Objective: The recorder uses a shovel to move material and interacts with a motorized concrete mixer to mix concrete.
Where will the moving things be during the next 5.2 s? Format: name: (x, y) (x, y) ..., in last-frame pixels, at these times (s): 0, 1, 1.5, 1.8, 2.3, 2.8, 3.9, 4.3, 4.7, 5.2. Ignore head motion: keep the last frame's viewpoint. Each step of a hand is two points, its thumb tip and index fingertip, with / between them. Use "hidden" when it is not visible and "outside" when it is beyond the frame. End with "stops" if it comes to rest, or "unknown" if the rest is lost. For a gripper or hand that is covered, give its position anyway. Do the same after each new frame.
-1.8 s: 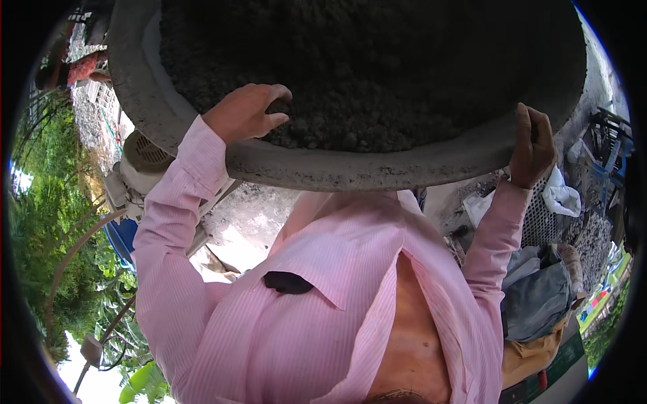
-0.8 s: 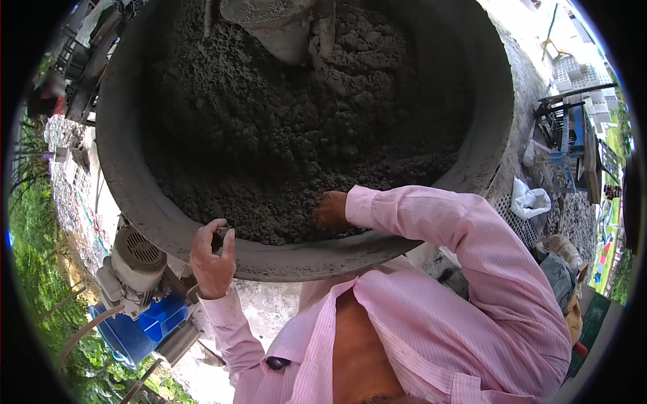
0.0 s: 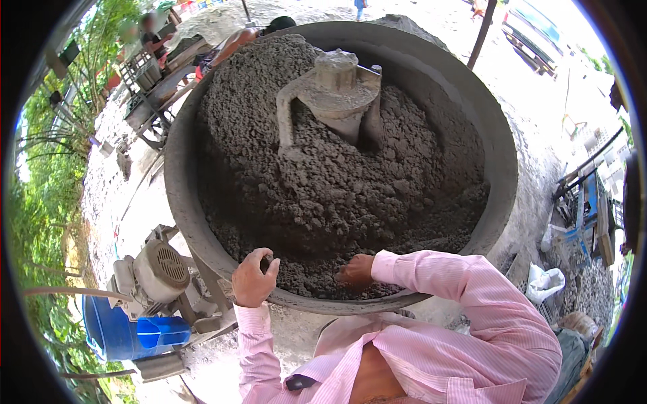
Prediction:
handful of cement-coated stones: (266, 265) (392, 319) (394, 325) (386, 309) hidden hidden hidden hidden hidden hidden
cement-coated stone: (342, 276) (435, 307) (453, 337) (466, 386) (478, 367) hidden hidden hidden hidden hidden
left hand: (277, 259)/(269, 251) (393, 307)/(397, 300) (397, 313)/(401, 317) (396, 297)/(396, 298) unknown
right hand: (355, 283)/(346, 275) (429, 315)/(431, 300) (447, 345)/(449, 337) (466, 381)/(464, 383) (479, 365)/(477, 364) (508, 336)/(512, 328) (525, 341)/(516, 324) (458, 327)/(455, 325) (438, 377)/(437, 381) (439, 360)/(442, 356)

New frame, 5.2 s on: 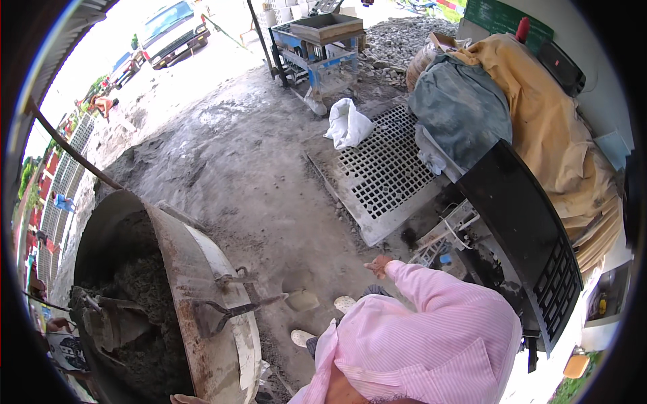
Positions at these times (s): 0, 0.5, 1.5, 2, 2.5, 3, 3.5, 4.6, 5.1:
D-handled metal shovel: (259, 303) (259, 303) (259, 303) (259, 303) (259, 303) (259, 303) (234, 323) (270, 245) (286, 213)
left hand: (174, 398)/(171, 398) (168, 397)/(168, 396) (172, 393)/(175, 393) (172, 395)/(174, 394) (171, 398)/(170, 398) (172, 397)/(169, 396) outside (150, 374)/(152, 369) (161, 273)/(161, 275)
right hand: (372, 276)/(372, 269) (354, 274)/(364, 275) (345, 282)/(351, 280) (345, 282)/(351, 279) (350, 281)/(355, 279) (284, 281)/(288, 280) (217, 306)/(201, 309) (278, 216)/(284, 209) (289, 167)/(291, 171)

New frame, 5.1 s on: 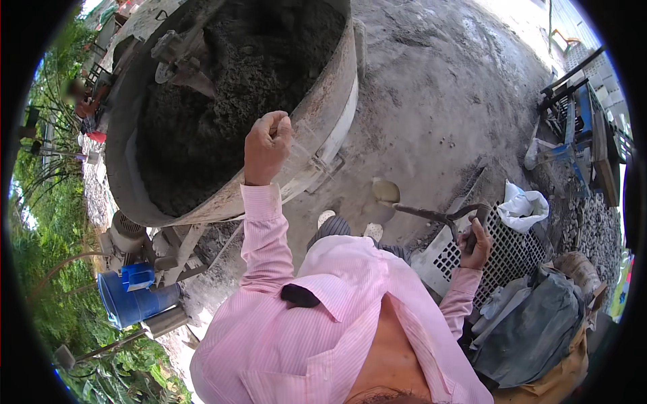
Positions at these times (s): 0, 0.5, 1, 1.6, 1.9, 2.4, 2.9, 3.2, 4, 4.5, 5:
D-handled metal shovel: (425, 213) (427, 151) (398, 107) (428, 102) (435, 100) (438, 110) (464, 149) (463, 134) (450, 119) (410, 114) (394, 106)
handful of cement-coated stones: hidden hidden hidden (287, 130) (295, 107) (317, 29) (517, 100) hidden hidden hidden hidden
left hand: (281, 117)/(280, 113) (287, 92)/(285, 101) (318, 89)/(320, 80) (291, 134)/(286, 126) (300, 105)/(296, 105) (324, 22)/(322, 18) (507, 84)/(508, 88) (620, 144)/(615, 139) (300, 125)/(295, 119) (192, 190)/(189, 186) (198, 184)/(196, 181)
right hand: (477, 218)/(472, 217) (440, 161)/(438, 153) (414, 111)/(413, 100) (460, 103)/(464, 99) (463, 105)/(468, 100) (442, 97)/(447, 97) (453, 143)/(455, 133) (468, 138)/(470, 131) (464, 94)/(473, 94) (429, 104)/(433, 94) (404, 89)/(412, 79)

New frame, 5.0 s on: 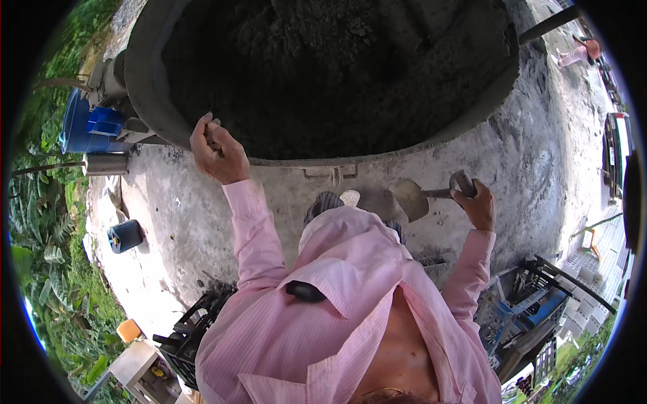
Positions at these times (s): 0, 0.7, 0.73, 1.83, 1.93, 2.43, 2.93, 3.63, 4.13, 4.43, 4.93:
D-handled metal shovel: (435, 194) (443, 190) (444, 189) (452, 198) (453, 201) (456, 209) (461, 224) (454, 228) (436, 221) (438, 217) (427, 212)
left hand: (210, 125)/(210, 116) (209, 127)/(210, 117) (209, 126)/(210, 117) (213, 115)/(209, 108) (214, 113)/(211, 107) (204, 107)/(201, 100) (198, 107)/(195, 100) (197, 109)/(194, 101) (197, 110)/(193, 104) (196, 114)/(192, 107) (204, 113)/(203, 104)
right hand: (456, 194)/(469, 191) (463, 183)/(473, 182) (462, 182)/(473, 181) (456, 185)/(464, 176) (455, 190)/(463, 178) (459, 199)/(463, 189) (463, 210)/(472, 199) (453, 223)/(462, 214) (448, 220)/(450, 208) (449, 212)/(449, 199) (440, 206)/(444, 191)

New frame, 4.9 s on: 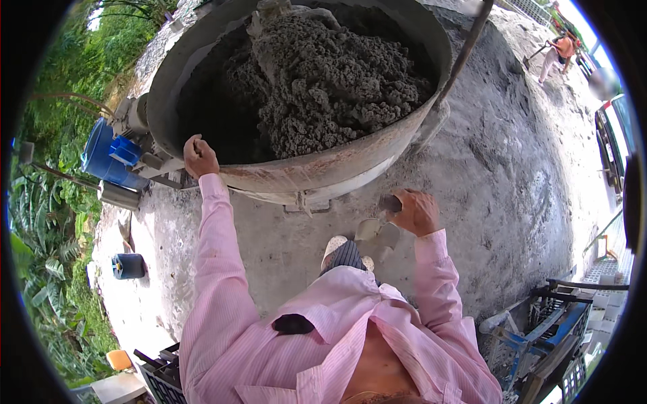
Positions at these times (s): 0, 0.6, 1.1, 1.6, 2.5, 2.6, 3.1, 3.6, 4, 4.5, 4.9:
D-handled metal shovel: (379, 222) (372, 197) (393, 194) (383, 194) (365, 193) stops
handful of cement-coated stones: hidden hidden hidden hidden (347, 136) (346, 135) (331, 139) (330, 149) (334, 130) (362, 248) hidden
cement-coated stone: hidden hidden hidden hidden (281, 148) (302, 144) (319, 134) hidden hidden hidden hidden
left hand: (198, 140)/(198, 135) (200, 143)/(201, 138) (225, 138)/(227, 138) (248, 155)/(239, 151) (281, 148)/(284, 145) (297, 143)/(305, 142) (327, 138)/(331, 139) (288, 150)/(291, 147) (298, 148)/(304, 145) (349, 240)/(350, 244) (337, 233)/(337, 229)
right hand: (391, 214)/(394, 200) (384, 153)/(394, 152) (395, 154)/(413, 148) (421, 163)/(420, 163) (334, 135)/(346, 128) (333, 137)/(343, 127) (322, 151)/(322, 128) (329, 153)/(328, 141) (321, 137)/(331, 125) (350, 247)/(354, 242) outside

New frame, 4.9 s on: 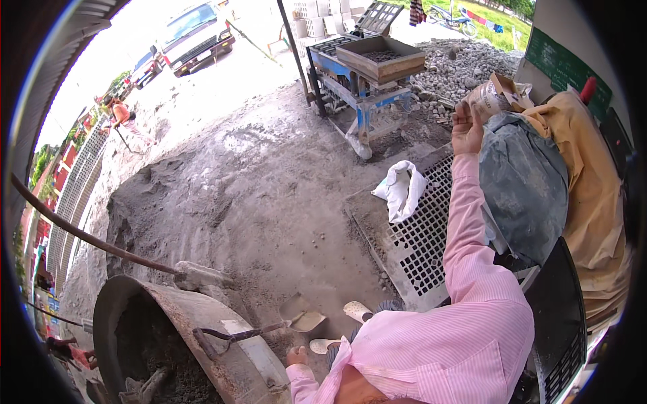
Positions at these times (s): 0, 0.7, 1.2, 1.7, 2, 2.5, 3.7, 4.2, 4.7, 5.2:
cement-coated stone: hidden hidden hidden hidden hidden outside (217, 396) (209, 390) (206, 386) (352, 269)
left hand: (303, 344)/(302, 344) (292, 315)/(308, 303) outside outside outside outside (215, 395)/(210, 389) outside outside outside
right hand: (472, 114)/(471, 110) (298, 321)/(289, 312) (265, 299)/(274, 296) (208, 383)/(206, 380) (208, 377)/(210, 374) (209, 377)/(212, 374) (224, 400)/(208, 398) (224, 397)/(219, 393) (211, 398)/(208, 391) (352, 260)/(354, 263)

